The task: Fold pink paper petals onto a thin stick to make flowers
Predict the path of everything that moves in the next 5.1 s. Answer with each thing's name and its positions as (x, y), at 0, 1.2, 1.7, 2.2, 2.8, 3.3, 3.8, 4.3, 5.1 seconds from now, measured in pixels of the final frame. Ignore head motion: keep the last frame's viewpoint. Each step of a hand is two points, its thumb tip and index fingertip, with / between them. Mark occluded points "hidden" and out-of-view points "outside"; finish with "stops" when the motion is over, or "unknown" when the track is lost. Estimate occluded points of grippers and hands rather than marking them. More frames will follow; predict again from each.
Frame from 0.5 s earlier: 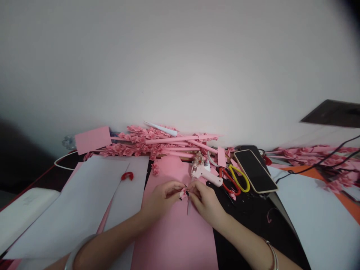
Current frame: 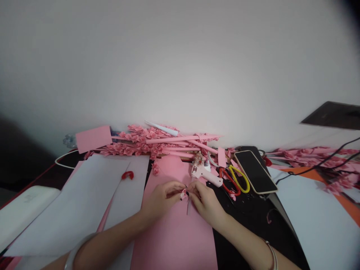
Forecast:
small pink paper flower: (184, 194) (150, 163) (148, 164) stops
small pink paper square: (171, 164) (171, 164) (171, 164) (171, 164) (169, 160) (184, 178) (188, 178) (186, 188) (179, 187)
left hand: (184, 195)/(187, 189) (147, 161)/(152, 157) (166, 171)/(173, 166) (167, 170)/(172, 170) (164, 167)/(171, 166) (182, 200)/(194, 198) (180, 183)/(184, 175) (182, 187)/(186, 187) (178, 180)/(185, 181)
right hand: (191, 193)/(188, 193) (194, 191)/(189, 184) (193, 190)/(187, 186) (193, 189)/(188, 190) (192, 185)/(190, 190) (193, 181)/(194, 193) (191, 184)/(190, 183) (197, 185)/(189, 173) (192, 196)/(178, 184)

